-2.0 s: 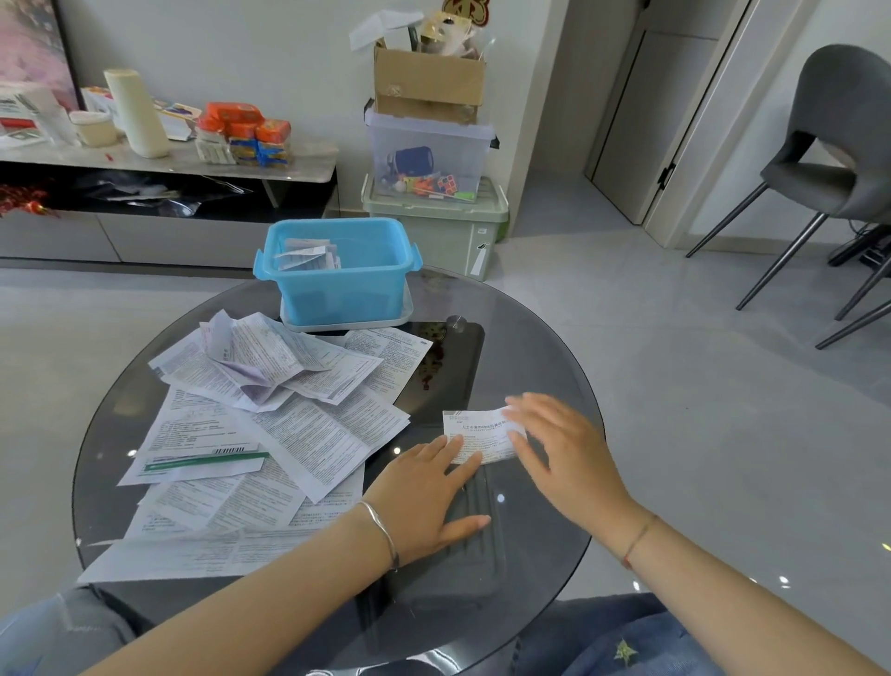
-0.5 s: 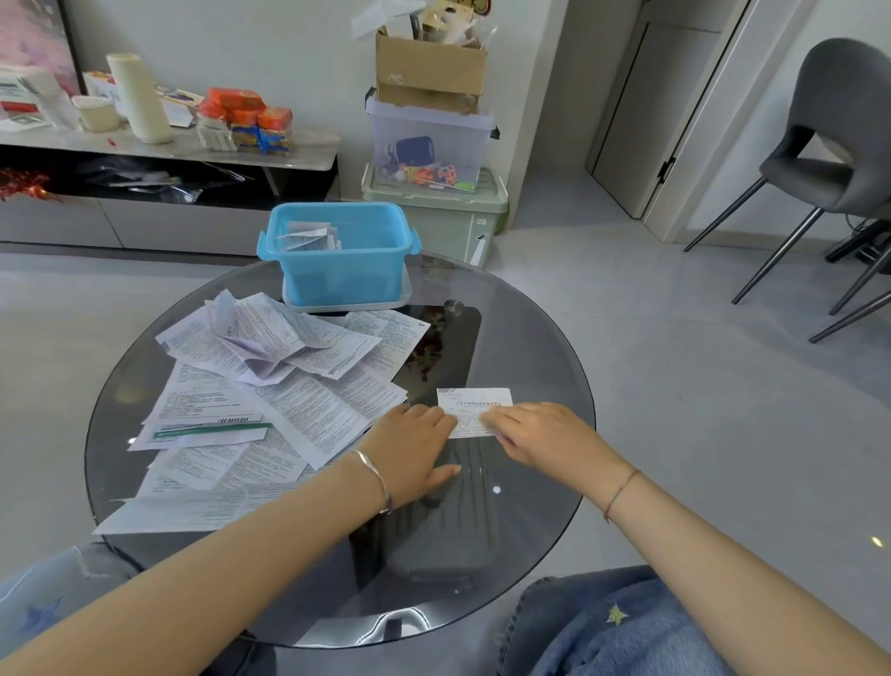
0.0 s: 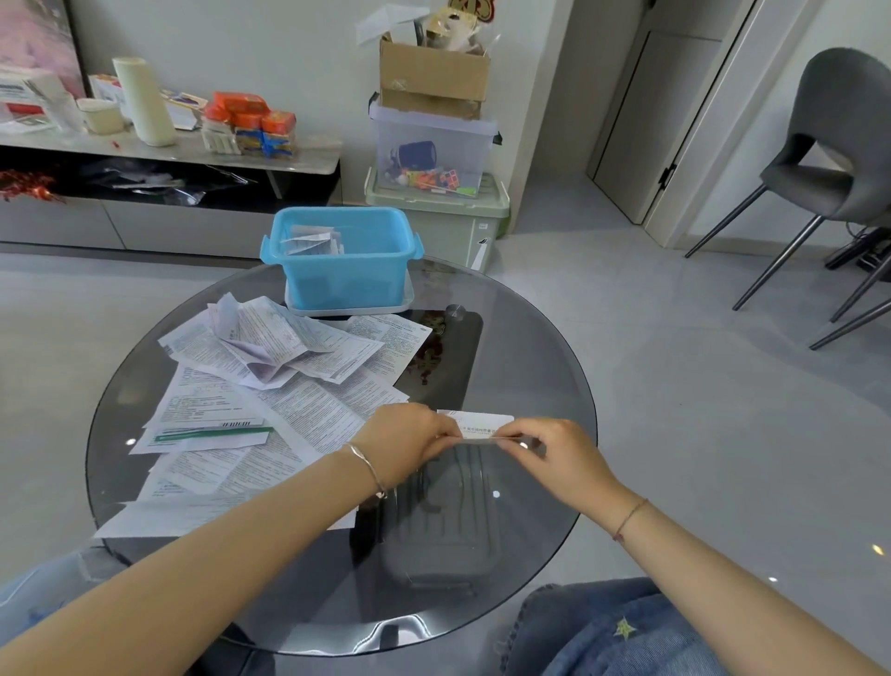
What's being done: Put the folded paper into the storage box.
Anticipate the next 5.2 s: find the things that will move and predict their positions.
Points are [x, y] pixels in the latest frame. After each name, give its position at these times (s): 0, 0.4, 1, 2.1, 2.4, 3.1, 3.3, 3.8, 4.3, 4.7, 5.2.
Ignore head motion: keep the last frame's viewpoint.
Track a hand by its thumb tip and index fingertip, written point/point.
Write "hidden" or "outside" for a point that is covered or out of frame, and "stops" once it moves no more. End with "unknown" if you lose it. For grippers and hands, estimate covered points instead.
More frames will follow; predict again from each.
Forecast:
small white printed leaflet: [476, 425] [478, 424] [478, 422] [476, 423] [468, 422] [451, 389] [448, 375] [451, 336] [448, 342] [432, 357] [434, 374]
left hand: [461, 428]/[458, 428] [457, 441]/[467, 412] [486, 489]/[475, 414] [463, 470]/[452, 411] [465, 459]/[440, 434] [425, 388]/[444, 360] [431, 382]/[445, 359] [447, 354]/[434, 369] [449, 352]/[446, 328] [437, 348]/[432, 362] [437, 348]/[441, 347]
right hand: [500, 440]/[492, 439] [496, 421]/[502, 421] [494, 412]/[498, 412] [516, 445]/[510, 443] [480, 459]/[480, 431] [472, 368]/[450, 366] [457, 379]/[445, 362] [456, 360]/[452, 364] [454, 363]/[453, 374] [445, 367]/[446, 378] [445, 370]/[446, 385]

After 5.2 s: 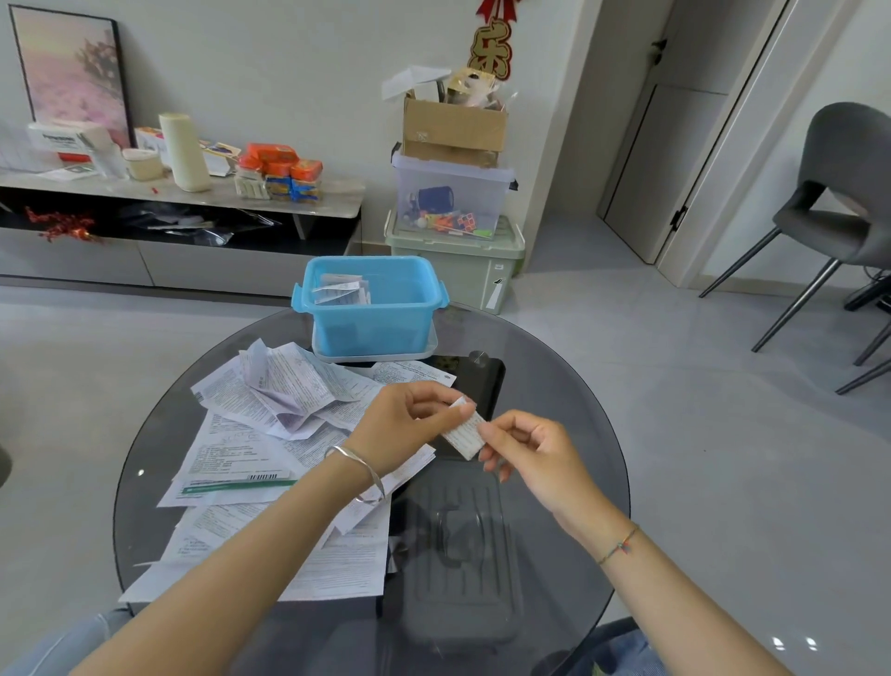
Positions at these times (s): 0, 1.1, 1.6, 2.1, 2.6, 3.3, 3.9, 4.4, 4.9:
small white printed leaflet: [466, 432] [419, 350] [411, 273] [392, 331] [387, 300] [387, 300] hidden hidden hidden
white leaflet with two columns of text: [414, 375] [414, 375] [414, 375] [414, 375] [414, 375] [420, 391] [498, 401] [507, 473] [514, 484]
left hand: [470, 406]/[473, 404] [412, 330]/[413, 332] [369, 324]/[368, 318] [367, 372]/[366, 357] [367, 315]/[368, 303] [412, 409]/[400, 364] [477, 376]/[473, 363] [459, 466]/[481, 446] [472, 472]/[450, 489]
right hand: [477, 427]/[479, 444] [426, 337]/[434, 344] [419, 266]/[423, 260] [401, 320]/[396, 314] [439, 293]/[440, 281] [440, 386]/[462, 384] [535, 385]/[526, 380] [565, 499]/[528, 479] [543, 477]/[538, 484]

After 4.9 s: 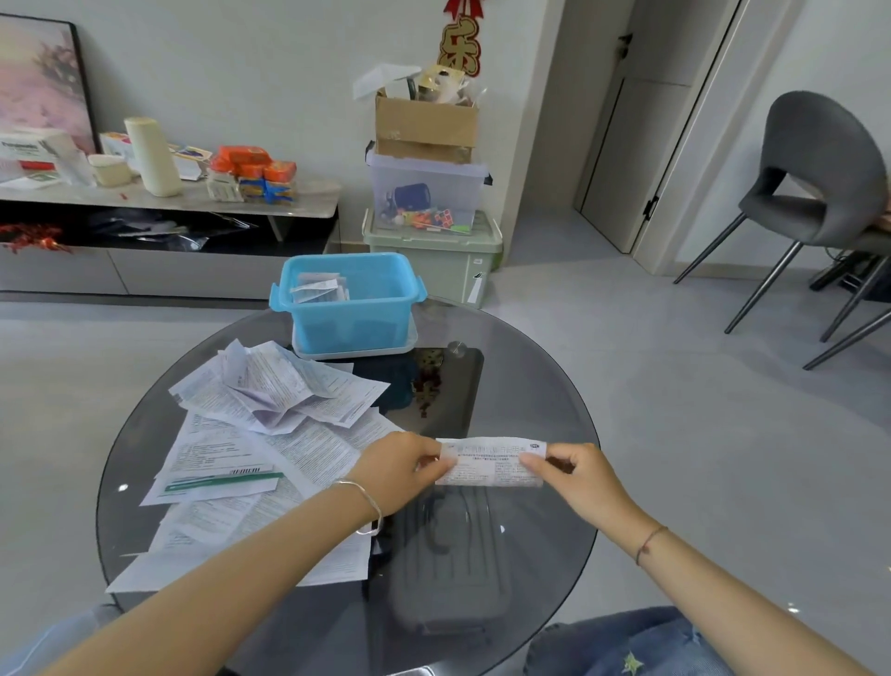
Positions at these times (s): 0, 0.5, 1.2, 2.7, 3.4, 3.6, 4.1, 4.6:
white leaflet with two columns of text: [490, 463] [490, 460] [489, 460] [487, 455] [487, 463] [484, 460] [483, 457] [477, 428]
left hand: [451, 455]/[432, 473] [487, 493]/[493, 455] [499, 528]/[498, 464] [464, 532]/[463, 468] [451, 523]/[459, 467] [459, 524]/[456, 470] [449, 494]/[440, 476] [433, 456]/[460, 408]
right hand: [519, 456]/[515, 463] [514, 454]/[523, 458] [514, 449]/[525, 453] [485, 510]/[462, 491] [557, 490]/[545, 476] [505, 513]/[493, 475] [530, 510]/[487, 477] [506, 428]/[507, 419]

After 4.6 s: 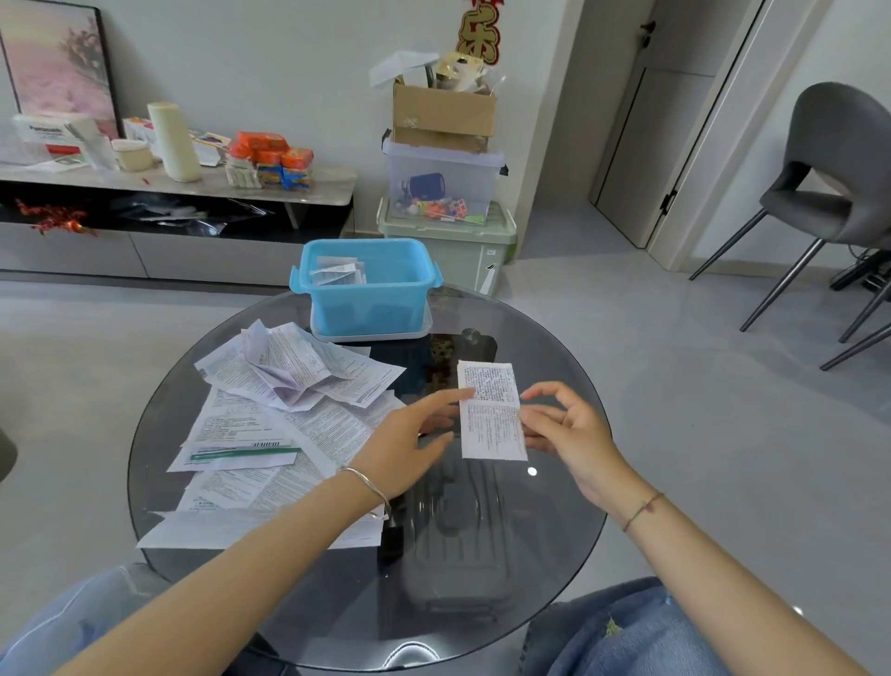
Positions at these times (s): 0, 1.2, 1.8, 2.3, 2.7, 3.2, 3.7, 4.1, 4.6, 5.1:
white leaflet with two columns of text: [490, 410] [492, 382] [484, 384] [487, 379] [504, 397] [469, 402] [468, 402] [485, 388] [488, 380] [487, 381]
left hand: [447, 435]/[474, 389] [476, 387]/[476, 391] [488, 402]/[480, 394] [485, 400]/[492, 387] [430, 370]/[446, 390] [466, 413]/[464, 416] [456, 402]/[465, 401] [470, 402]/[473, 394] [481, 392]/[478, 392] [475, 374]/[469, 391]
right hand: [519, 410]/[521, 401] [507, 393]/[523, 399] [510, 388]/[511, 425] [515, 383]/[520, 420] [531, 392]/[548, 426] [495, 416]/[489, 427] [502, 409]/[486, 374] [503, 394]/[495, 393] [507, 386]/[499, 396] [502, 381]/[513, 404]

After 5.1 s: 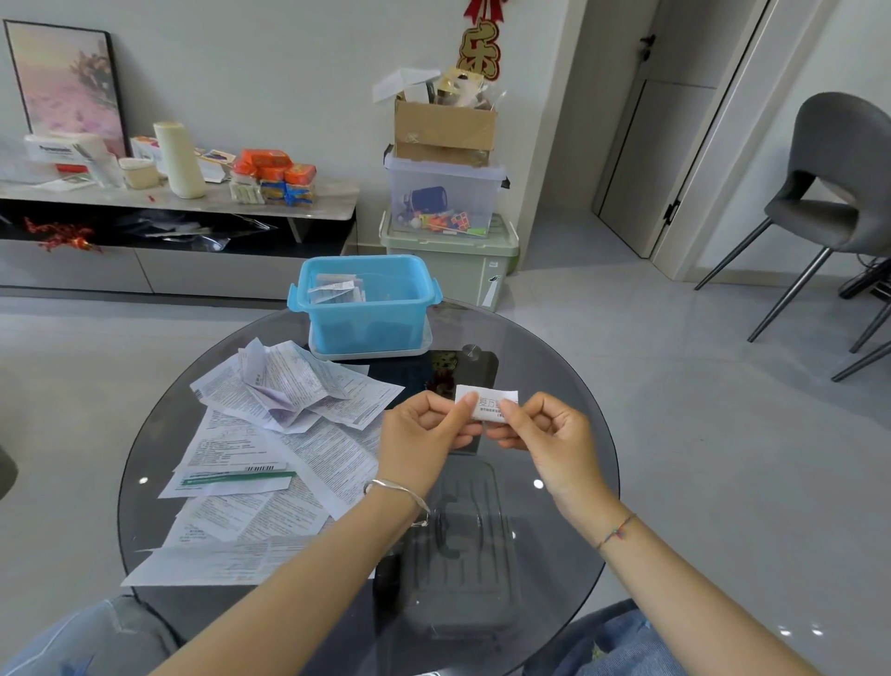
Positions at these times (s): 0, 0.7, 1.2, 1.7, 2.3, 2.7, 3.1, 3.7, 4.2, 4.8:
white leaflet with two columns of text: [486, 404] [476, 410] [449, 397] [390, 321] [376, 268] [392, 243] [386, 288] [397, 291] hidden hidden
thin white leaflet with a heading: [361, 399] [361, 399] [361, 399] [361, 399] [361, 399] [361, 399] [361, 399] [361, 399] [366, 381] [476, 393]
left hand: [473, 397]/[468, 414] [463, 401]/[448, 386] [450, 393]/[447, 378] [378, 319]/[370, 301] [381, 277]/[373, 273] [363, 264]/[361, 257] [355, 291]/[356, 290] [359, 322]/[357, 306] [353, 357]/[353, 343] [456, 388]/[462, 380]
right hand: [501, 404]/[512, 428] [493, 407]/[491, 440] [466, 391]/[469, 429] [404, 319]/[402, 345] [390, 264]/[382, 278] [411, 236]/[404, 253] [397, 270]/[409, 294] [420, 303]/[422, 303] [398, 365]/[400, 370] [507, 405]/[509, 376]

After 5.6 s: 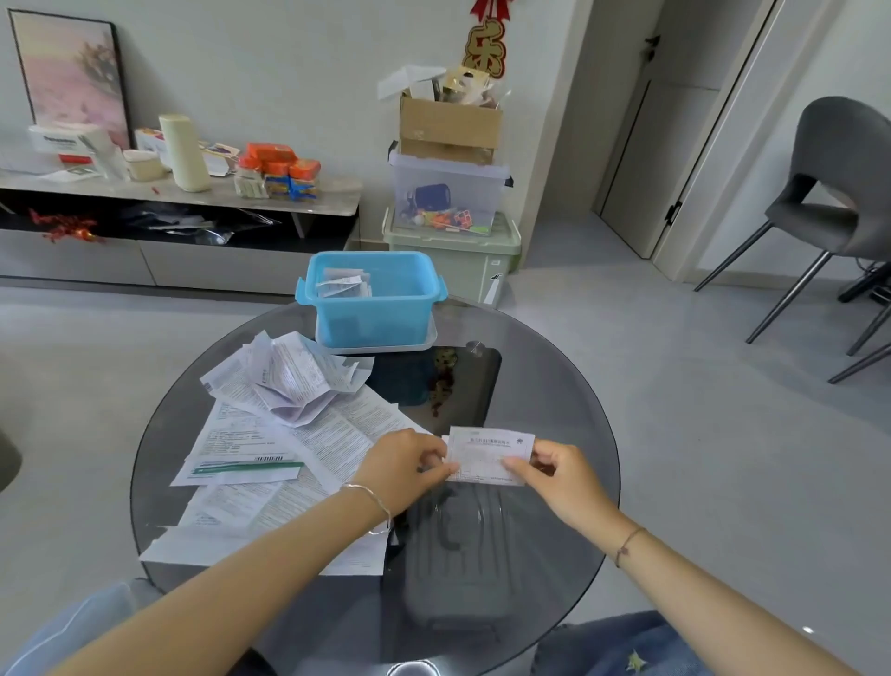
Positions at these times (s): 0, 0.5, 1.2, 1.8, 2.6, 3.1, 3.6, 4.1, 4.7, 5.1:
thin white leaflet with a heading: [489, 456] [481, 455] [478, 458] [480, 461] [478, 460] [480, 458] [482, 471] stops
left hand: [457, 460]/[449, 457] [469, 492]/[468, 464] [467, 521]/[460, 511] [488, 528]/[471, 470] [476, 533]/[450, 484] [469, 493]/[475, 454] [470, 462]/[467, 447] [473, 485]/[474, 455] [490, 535]/[459, 493] [490, 530]/[463, 480]
right hand: [506, 460]/[497, 450] [493, 465]/[504, 455] [482, 495]/[471, 488] [526, 502]/[511, 496] [504, 504]/[495, 491] [529, 487]/[510, 482] [505, 471]/[506, 476] [497, 462]/[502, 467] stops

